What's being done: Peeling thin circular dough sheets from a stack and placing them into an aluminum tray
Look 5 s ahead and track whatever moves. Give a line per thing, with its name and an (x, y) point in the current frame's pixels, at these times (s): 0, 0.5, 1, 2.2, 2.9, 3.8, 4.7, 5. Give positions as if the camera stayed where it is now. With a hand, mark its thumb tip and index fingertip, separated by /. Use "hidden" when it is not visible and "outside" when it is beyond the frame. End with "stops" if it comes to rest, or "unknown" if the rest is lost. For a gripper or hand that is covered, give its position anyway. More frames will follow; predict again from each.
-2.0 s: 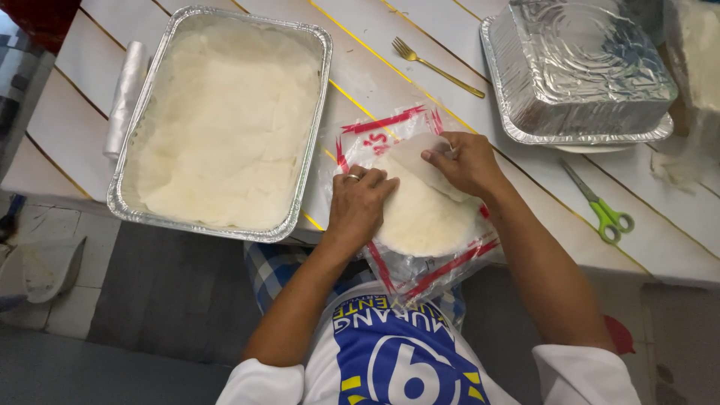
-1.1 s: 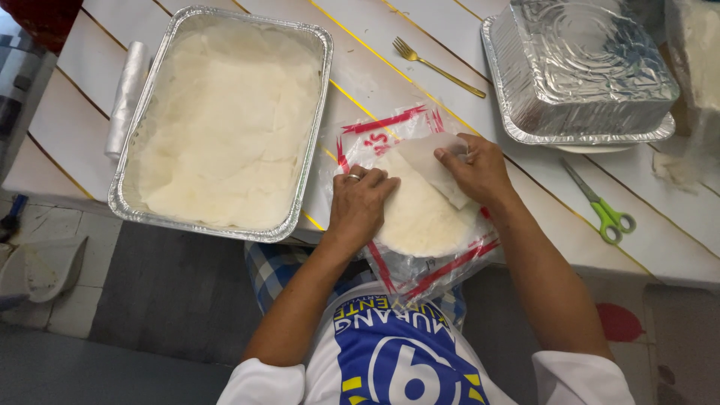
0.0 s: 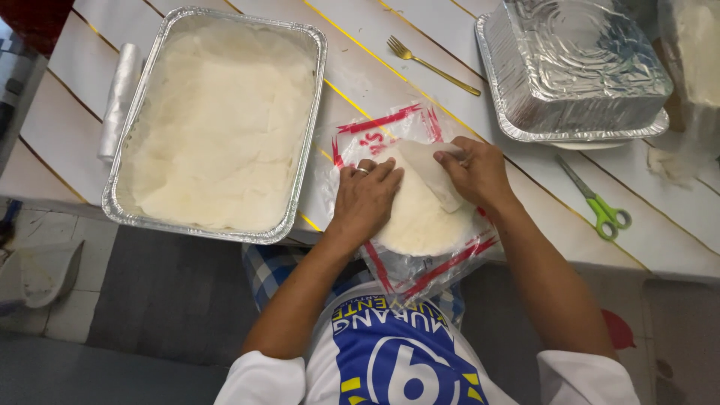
thin round dough sheet: (434, 170) (441, 170) (447, 170) (470, 161) (458, 173) (427, 204) (409, 232) (353, 243)
left hand: (396, 187)/(401, 174) (395, 187)/(402, 174) (396, 188)/(402, 175) (397, 188)/(401, 174) (430, 200)/(425, 159) (424, 188)/(421, 177) (401, 220)/(387, 219) (349, 223)/(327, 231)
right hand: (440, 155)/(447, 155) (446, 153)/(453, 157) (450, 156)/(456, 161) (492, 145)/(497, 151) (495, 138)/(492, 152) (441, 188)/(440, 173) (447, 218)/(447, 214) (446, 219)/(442, 214)

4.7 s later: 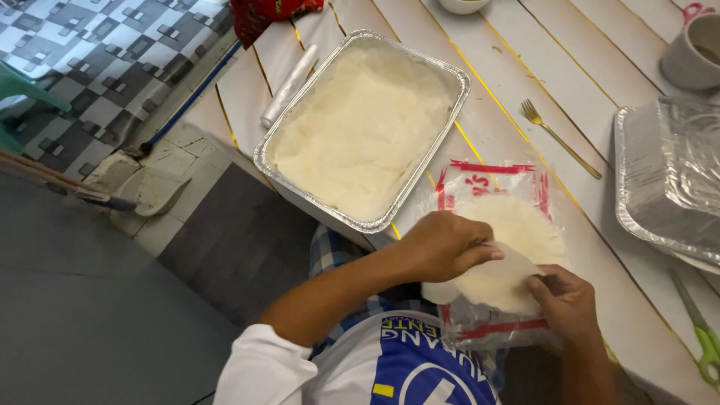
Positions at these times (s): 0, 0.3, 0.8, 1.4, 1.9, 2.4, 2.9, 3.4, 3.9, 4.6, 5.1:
thin round dough sheet: (486, 276) (439, 261) (376, 122) (375, 103) (377, 104) (377, 104) hidden hidden hidden hidden hidden
thin round dough sheet: (509, 234) (509, 234) (509, 234) (509, 234) (509, 234) (509, 234) (509, 234) (509, 234) (509, 234) (509, 234) (527, 238)
left hand: (500, 255)/(481, 251) (450, 239)/(426, 239) (390, 78)/(376, 86) (387, 56)/(372, 54) (379, 38)/(371, 18) (356, 95)/(361, 96) (455, 276)/(452, 259) (475, 291)/(475, 275) (475, 287)/(474, 281) (470, 285)/(467, 275) (469, 282)/(467, 271)
right hand: (529, 279)/(529, 275) (529, 279)/(525, 273) (538, 279)/(535, 272) (540, 283)/(539, 274) (540, 280)/(539, 273) (539, 278)/(537, 273) (537, 293)/(559, 269) (508, 300)/(522, 279) (500, 289)/(505, 287) (499, 292)/(507, 281) (487, 291)/(499, 274)

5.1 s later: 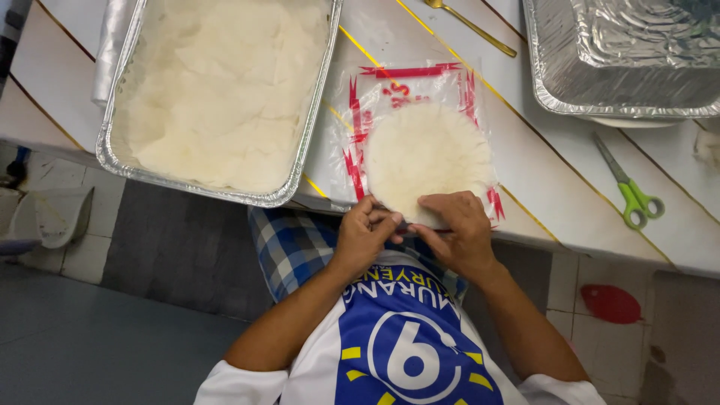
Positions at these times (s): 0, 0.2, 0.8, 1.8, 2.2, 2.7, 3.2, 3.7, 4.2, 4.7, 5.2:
thin round dough sheet: (429, 162) (427, 162) (427, 163) (429, 160) (431, 161) (436, 162) (436, 164) (438, 164) (459, 177) (487, 191) (443, 162)
left hand: (399, 216)/(395, 204) (405, 223)/(396, 205) (406, 222)/(395, 204) (409, 242)/(406, 243) (419, 197)/(416, 145) (417, 185)/(417, 179) (426, 190)/(426, 186) (427, 174)/(424, 168) (452, 193)/(452, 174) (484, 201)/(483, 194) (429, 169)/(428, 164)
right hand: (414, 224)/(420, 202) (411, 221)/(419, 198) (409, 221)/(415, 202) (426, 198)/(426, 196) (439, 185)/(437, 184) (441, 219)/(447, 209) (462, 199)/(463, 195) (471, 197)/(472, 190) (491, 196)/(495, 193) (511, 226)/(527, 200) (486, 179)/(483, 170)

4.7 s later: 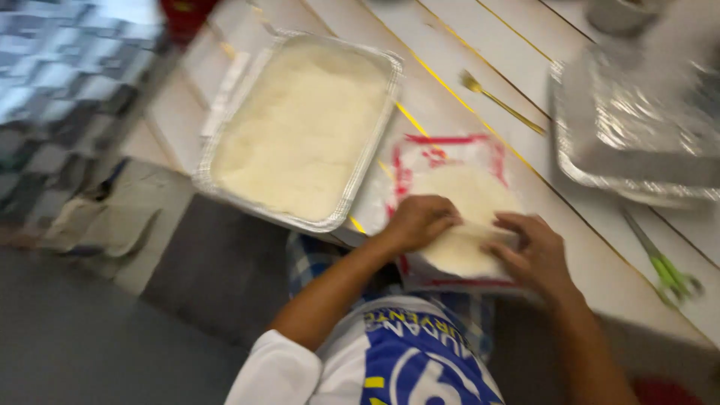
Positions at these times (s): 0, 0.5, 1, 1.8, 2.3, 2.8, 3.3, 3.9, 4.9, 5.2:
thin round dough sheet: (461, 214) (418, 191) (412, 189) (405, 190) (401, 188) (405, 182) (411, 183) (401, 180) stops
left hand: (459, 223)/(458, 216) (404, 197)/(403, 193) (407, 205)/(410, 186) (392, 196)/(393, 174) (383, 196)/(383, 171) (388, 187)/(386, 154) (388, 181)/(389, 153) (378, 193)/(362, 143) stops
right hand: (486, 244)/(498, 219) (458, 203)/(454, 195) (426, 204)/(425, 197) (404, 213)/(405, 179) (407, 193)/(412, 187) (421, 178)/(426, 181) (413, 191)/(426, 173) (410, 170)/(414, 167) (415, 192)/(422, 185) (419, 176)/(418, 174)

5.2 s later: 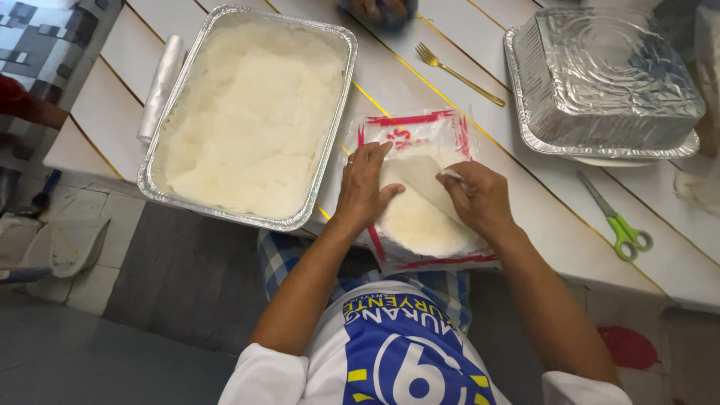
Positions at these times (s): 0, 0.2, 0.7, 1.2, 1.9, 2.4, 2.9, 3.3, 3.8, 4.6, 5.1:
right hand: (444, 176)/(443, 174) (444, 184)/(445, 180) (432, 185)/(444, 169) (431, 172)/(435, 167) (444, 168)/(446, 169) (431, 182)/(437, 171) (447, 184)/(443, 179) (446, 171)/(452, 181) (428, 177)/(433, 158) (444, 158)/(446, 164) (453, 157)/(458, 170)

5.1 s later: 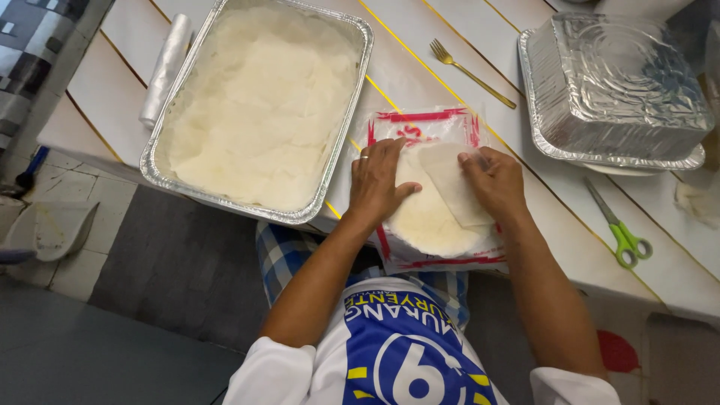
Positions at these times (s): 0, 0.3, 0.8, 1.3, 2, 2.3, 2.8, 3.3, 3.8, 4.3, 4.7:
thin round dough sheet: (450, 180) (453, 179) (455, 181) (458, 190) (457, 180) (460, 174) (473, 171) (472, 174) (456, 174) stops
left hand: (417, 189)/(403, 140) (417, 189)/(404, 141) (428, 194)/(436, 134) (442, 180)/(442, 170) (436, 170)/(433, 161) (439, 159)/(435, 154) (442, 151)/(437, 149) (446, 152)/(441, 149) (438, 199)/(429, 144) (439, 197)/(415, 147) (435, 199)/(425, 189)
right hand: (466, 157)/(469, 170) (465, 159)/(469, 174) (469, 195)/(469, 190) (469, 234)/(476, 227) (478, 216)/(477, 212) (485, 203)/(485, 206) (495, 190)/(495, 201) (473, 183)/(493, 142) (464, 160)/(473, 155) (473, 160)/(478, 162) (478, 155)/(480, 162)

